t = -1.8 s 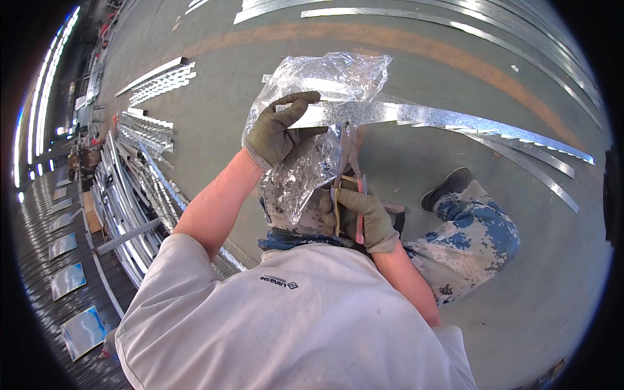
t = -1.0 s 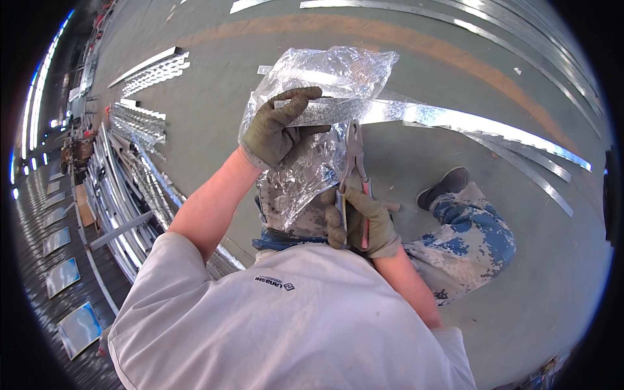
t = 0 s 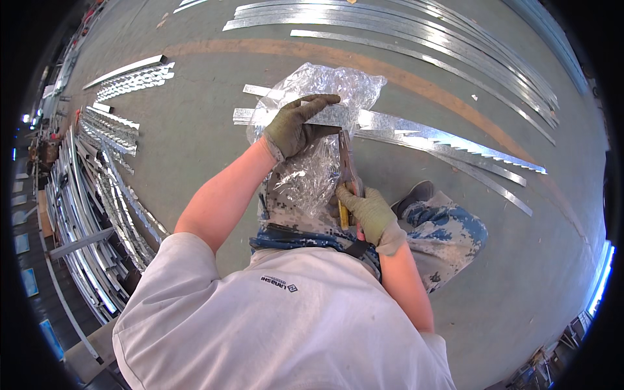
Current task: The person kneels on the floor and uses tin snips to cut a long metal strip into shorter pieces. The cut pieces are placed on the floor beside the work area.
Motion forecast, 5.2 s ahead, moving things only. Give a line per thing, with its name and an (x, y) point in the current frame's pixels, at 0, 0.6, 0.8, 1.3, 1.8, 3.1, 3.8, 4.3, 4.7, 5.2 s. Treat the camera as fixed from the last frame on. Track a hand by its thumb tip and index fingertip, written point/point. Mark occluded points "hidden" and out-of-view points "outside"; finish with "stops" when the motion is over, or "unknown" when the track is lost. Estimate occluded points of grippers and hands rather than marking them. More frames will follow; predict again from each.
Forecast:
notched metal strip: (437, 135) (438, 134) (439, 134) (436, 135) (436, 130) (449, 137) (462, 150) (451, 156) (451, 162) (457, 172)
tin snips: (348, 179) (344, 177) (344, 175) (342, 178) (342, 172) (382, 190) (441, 188) (458, 175) (454, 172) (459, 187)
left hand: (319, 98)/(335, 98) (317, 98)/(333, 99) (319, 98)/(335, 99) (314, 100)/(330, 102) (309, 98)/(326, 100) (313, 97)/(332, 94) (326, 100)/(344, 97) (335, 147)/(349, 137) (329, 155)/(341, 145) (339, 171)/(344, 150)
right hand: (338, 187)/(338, 198) (331, 182)/(333, 194) (331, 182)/(332, 193) (329, 188)/(329, 193) (341, 181)/(324, 182) (372, 198)/(359, 188) (442, 178)/(435, 165) (463, 164)/(460, 149) (457, 162)/(454, 148) (464, 179)/(460, 160)

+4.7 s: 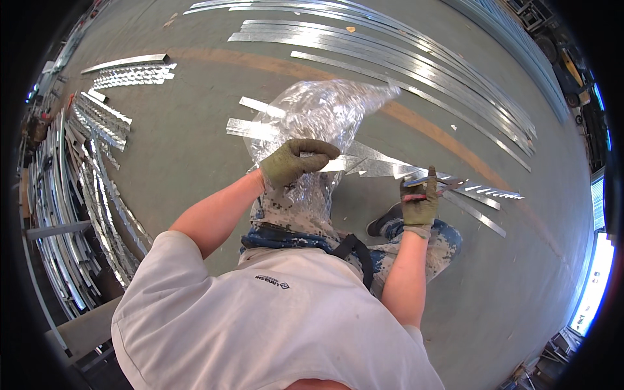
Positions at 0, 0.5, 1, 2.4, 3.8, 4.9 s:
notched metal strip: (429, 175) (434, 183) (450, 162) (328, 36) (295, 95) (299, 83)
tin snips: (431, 187) (435, 201) (468, 180) (348, 38) (417, 176) (432, 171)
clear plastic sheet: (312, 127) (312, 127) (312, 127) (312, 127) (312, 127) (254, 113)
left hand: (325, 161)/(335, 154) (334, 174)/(339, 157) (333, 172)/(332, 172) (384, 241)/(391, 224) (319, 147)/(326, 148) (265, 137)/(269, 134)
right hand: (434, 178)/(431, 166) (439, 193)/(436, 177) (469, 173)/(462, 155) (349, 77)/(334, 77) (403, 179)/(403, 164) (420, 186)/(416, 163)

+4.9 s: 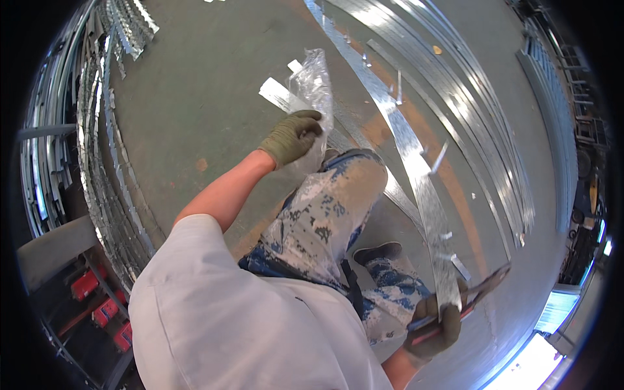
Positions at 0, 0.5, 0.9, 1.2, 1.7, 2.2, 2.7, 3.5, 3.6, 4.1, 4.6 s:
notched metal strip: (394, 117) (371, 174) (358, 171) (357, 148) (345, 112) (336, 99) (319, 106) (294, 136) (293, 135) (297, 136) (301, 135)
tin snips: (465, 301) (415, 333) (407, 321) (404, 318) (399, 310) (397, 293) (400, 289) (419, 298) (427, 300) (435, 303) (436, 304)
clear plastic sheet: (312, 102) (334, 159) (335, 174) (343, 164) stops
left hand: (312, 138)/(317, 136) (337, 245)/(355, 242) (342, 243)/(359, 241) (321, 114)/(319, 106) (327, 67)/(330, 67) (317, 41)/(317, 37) (292, 58)/(292, 52) (270, 100)/(269, 98) (271, 101)/(271, 100) (261, 117)/(254, 113) (311, 161)/(299, 118)
right hand: (451, 313)/(455, 278) (396, 335)/(401, 309) (390, 321)/(395, 304) (390, 313)/(397, 299) (387, 305)/(390, 296) (384, 288)/(387, 285) (394, 286)/(393, 283) (417, 294)/(412, 291) (425, 294)/(421, 288) (435, 297)/(430, 292) (436, 298)/(429, 294)

